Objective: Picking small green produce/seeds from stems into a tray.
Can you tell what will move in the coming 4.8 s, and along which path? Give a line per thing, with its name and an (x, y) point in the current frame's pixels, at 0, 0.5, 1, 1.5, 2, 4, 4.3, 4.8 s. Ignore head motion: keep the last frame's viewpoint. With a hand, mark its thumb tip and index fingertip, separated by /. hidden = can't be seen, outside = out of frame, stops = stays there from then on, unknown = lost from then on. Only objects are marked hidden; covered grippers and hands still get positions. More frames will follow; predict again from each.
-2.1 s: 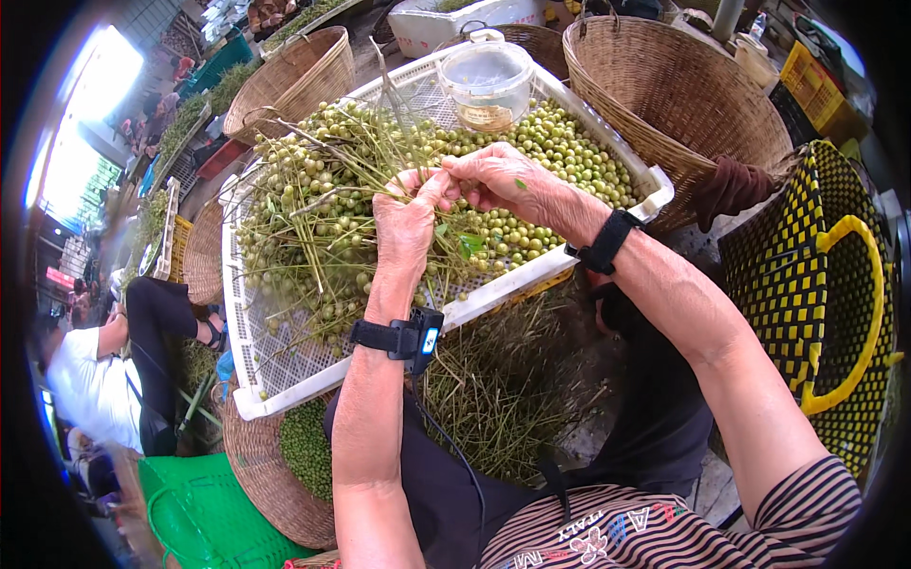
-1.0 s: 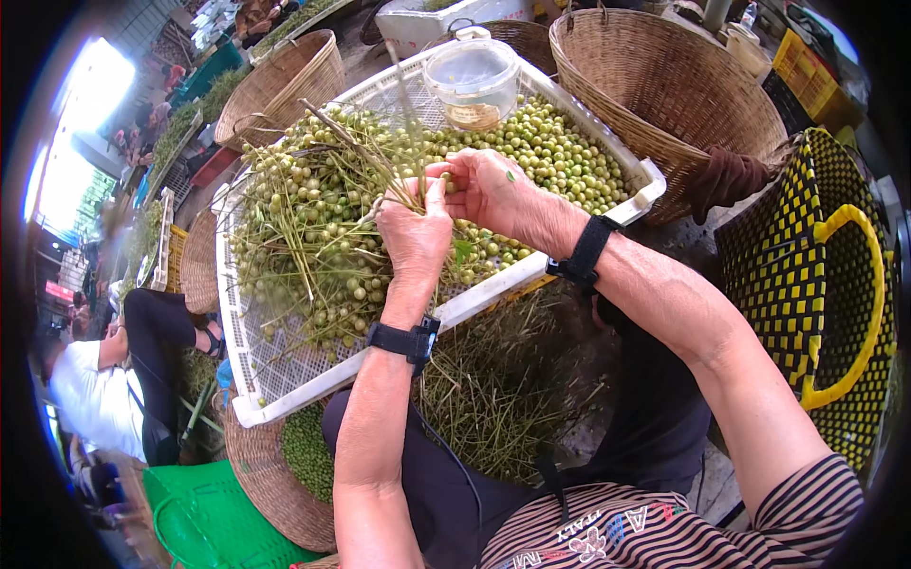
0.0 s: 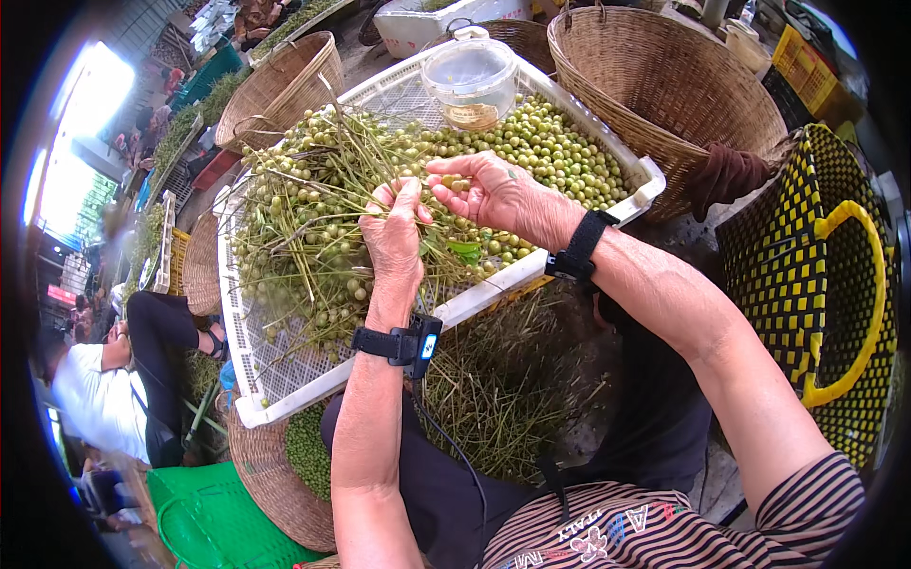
bunch of green stems with berries: (394, 206) (395, 206) (339, 216) (325, 208) (368, 191) (350, 209) (333, 210) (338, 215)
left hand: (414, 184)/(415, 180) (418, 176)/(423, 174) (296, 185)/(306, 175) (317, 171)/(321, 165) (397, 166)/(402, 163) (361, 169)/(370, 166) (310, 176)/(323, 165) (310, 184)/(320, 173)
right hand: (447, 170)/(432, 170) (463, 141)/(429, 168) (484, 197)/(469, 202) (425, 220)/(418, 212) (430, 168)/(433, 161) (469, 168)/(441, 150) (447, 178)/(436, 181) (408, 202)/(397, 210)

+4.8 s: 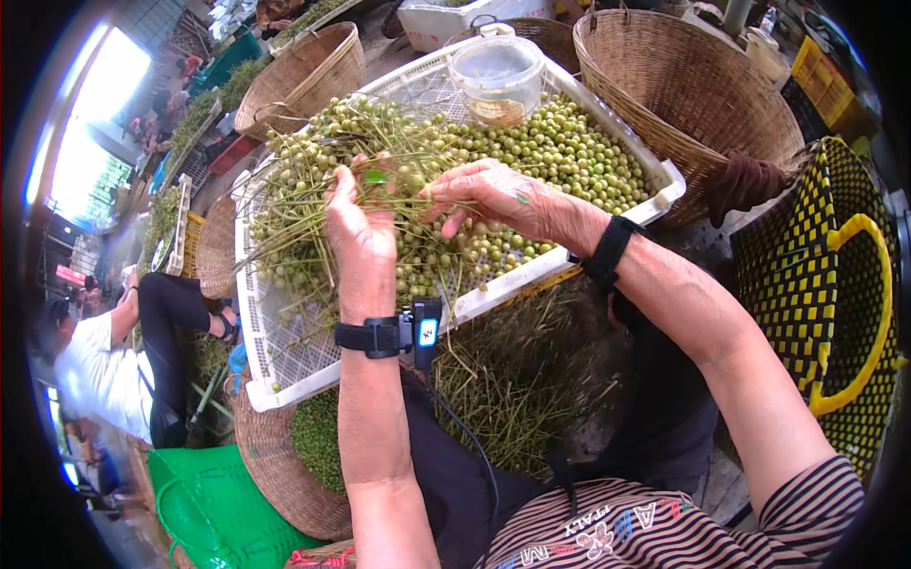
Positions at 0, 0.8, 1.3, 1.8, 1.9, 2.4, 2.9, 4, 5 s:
bunch of green stems with berries: (364, 202) (337, 206) (331, 210) (330, 209) (343, 207) (329, 210) stops
left hand: (338, 170)/(348, 159) (302, 185)/(315, 173) (291, 189)/(305, 173) (291, 184)/(307, 163) (303, 178)/(318, 159) (291, 186)/(306, 168) (280, 195)/(296, 169) (281, 191)/(297, 172) (289, 195)/(302, 174)
right hand: (437, 191)/(425, 200) (489, 158)/(483, 164) (466, 172)/(459, 178) (508, 152)/(499, 157) (481, 168)/(469, 171) (475, 170)/(466, 173) (503, 196)/(481, 176) (496, 190)/(498, 194) (454, 179)/(446, 183)

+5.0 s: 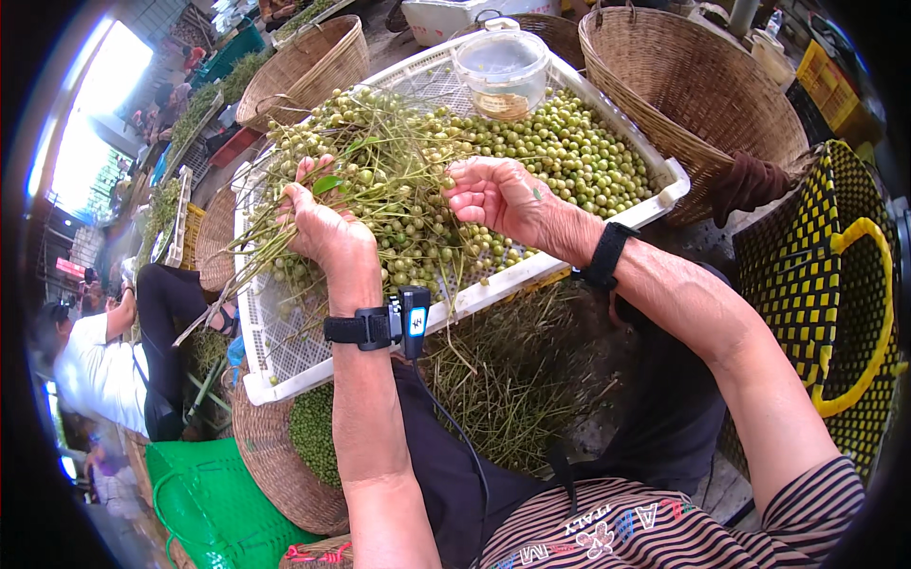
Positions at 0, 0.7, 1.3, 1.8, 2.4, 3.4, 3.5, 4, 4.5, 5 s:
bunch of green stems with berries: (326, 203) (329, 200) (322, 202) (305, 213) (333, 216) (415, 184) (414, 188) (386, 197) (378, 197) (373, 204)
left hand: (289, 185)/(303, 163) (289, 180)/(306, 160) (284, 182)/(299, 162) (265, 200)/(277, 177) (294, 192)/(308, 169) (444, 151)/(451, 157) (436, 155)/(445, 161) (368, 151)/(381, 154) (352, 153)/(371, 153) (344, 158)/(358, 154)
right hand: (458, 171)/(449, 175) (462, 174)/(450, 181) (456, 177)/(448, 175) (480, 184)/(465, 182) (436, 191)/(432, 204) (462, 139)/(453, 158) (458, 146)/(457, 167) (505, 150)/(510, 149) (448, 198)/(455, 214) (445, 194)/(439, 204)

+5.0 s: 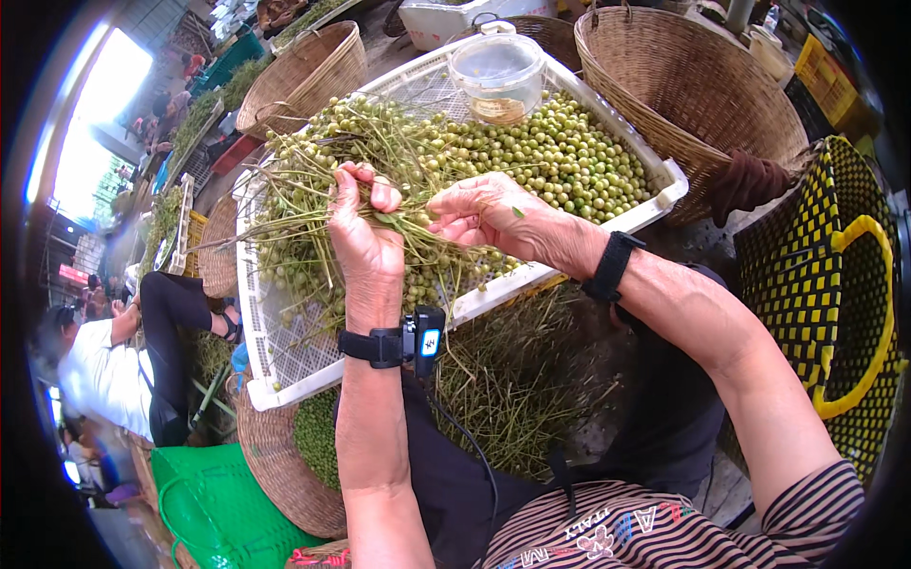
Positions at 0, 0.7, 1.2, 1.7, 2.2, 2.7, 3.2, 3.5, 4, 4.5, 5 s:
bunch of green stems with berries: (369, 213) (345, 225) (345, 228) (365, 216) (354, 215) (355, 220) (386, 193) (417, 192) (388, 202) (352, 217) (335, 227)
left hand: (339, 169)/(352, 165) (303, 179)/(314, 182) (311, 184)/(313, 186) (332, 182)/(345, 171) (306, 189)/(316, 178) (328, 177)/(342, 176) (414, 158)/(420, 150) (463, 172)/(468, 175) (419, 171)/(432, 174) (358, 172)/(378, 176) (339, 180)/(350, 173)
right hand: (439, 202)/(434, 212) (428, 228)/(422, 233) (466, 206)/(449, 210) (429, 217)/(426, 230) (479, 203)/(477, 221) (502, 128)/(496, 140) (513, 64)/(500, 83) (475, 91)/(459, 106) (454, 185)/(452, 192) (509, 153)/(508, 146) (446, 138)/(443, 142)

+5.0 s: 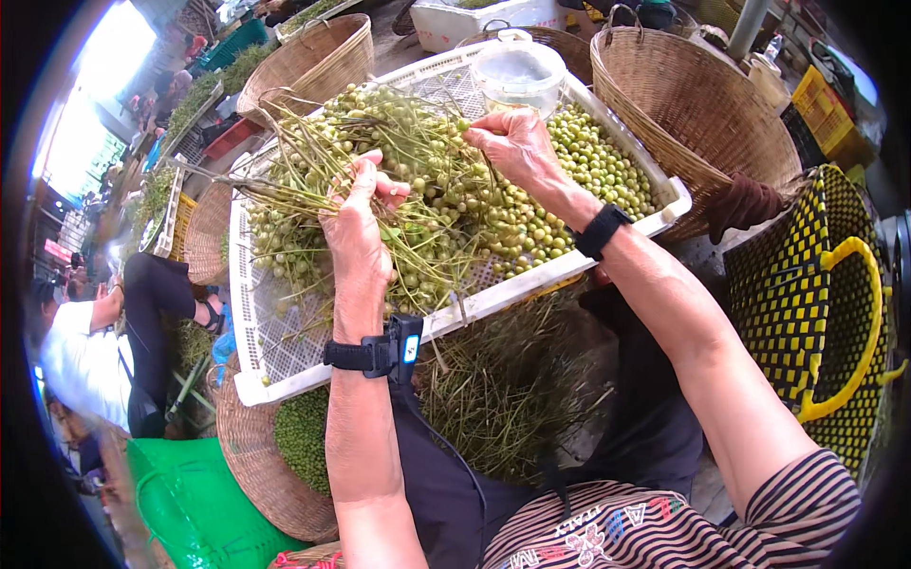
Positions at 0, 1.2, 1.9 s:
bunch of green stems with berries: (356, 209) (426, 189) (408, 191)
left hand: (367, 159)/(376, 154) (467, 156)/(443, 139) (435, 165)/(434, 162)
right hand: (474, 132)/(469, 136) (499, 112)/(494, 110) (479, 130)/(472, 124)

